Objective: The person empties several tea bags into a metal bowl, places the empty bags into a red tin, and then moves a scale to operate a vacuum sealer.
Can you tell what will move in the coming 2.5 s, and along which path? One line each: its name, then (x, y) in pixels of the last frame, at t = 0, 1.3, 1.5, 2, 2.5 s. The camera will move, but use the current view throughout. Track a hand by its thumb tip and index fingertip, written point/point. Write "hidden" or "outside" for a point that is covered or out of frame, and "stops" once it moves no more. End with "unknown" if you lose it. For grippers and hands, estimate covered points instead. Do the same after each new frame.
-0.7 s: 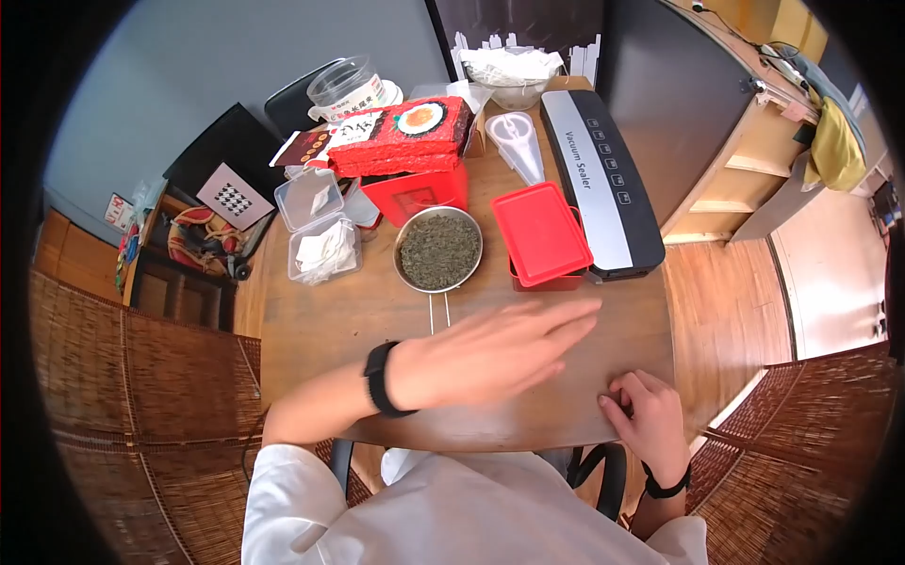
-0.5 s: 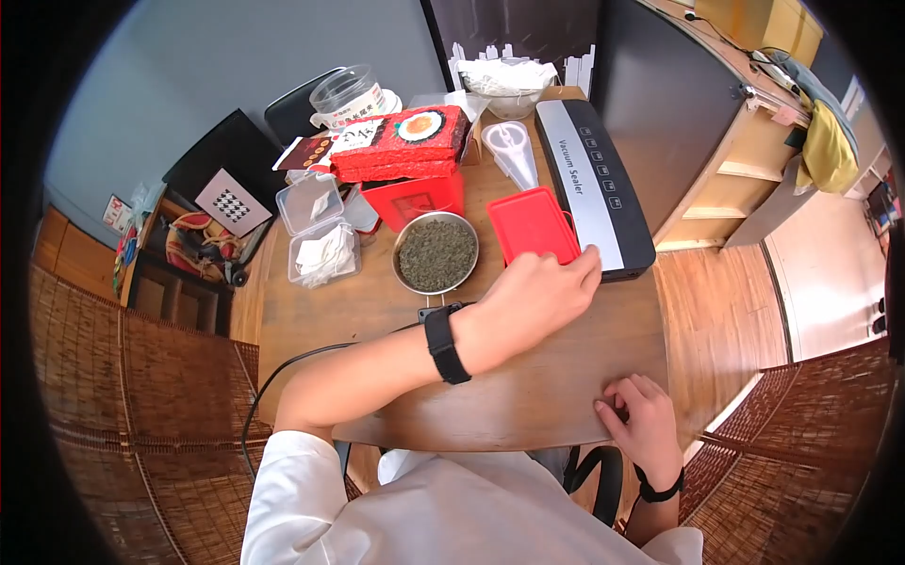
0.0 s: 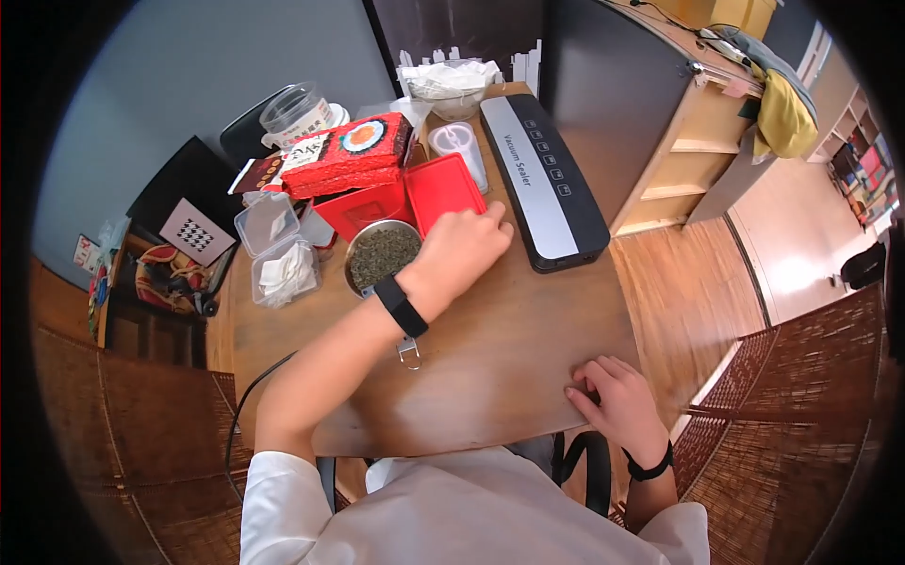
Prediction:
black and silver vacuum sealer: (542, 177) (546, 208) (562, 253) (584, 380) (510, 390)
left hand: (479, 245)/(485, 238) (429, 470)/(436, 446) (430, 467)/(438, 443) (424, 454)/(432, 436) (395, 409)/(386, 372)
right hand: (575, 392)/(584, 382) (553, 255)/(576, 184) (577, 317)/(601, 238) (613, 462)/(632, 386) (592, 468)/(570, 402)

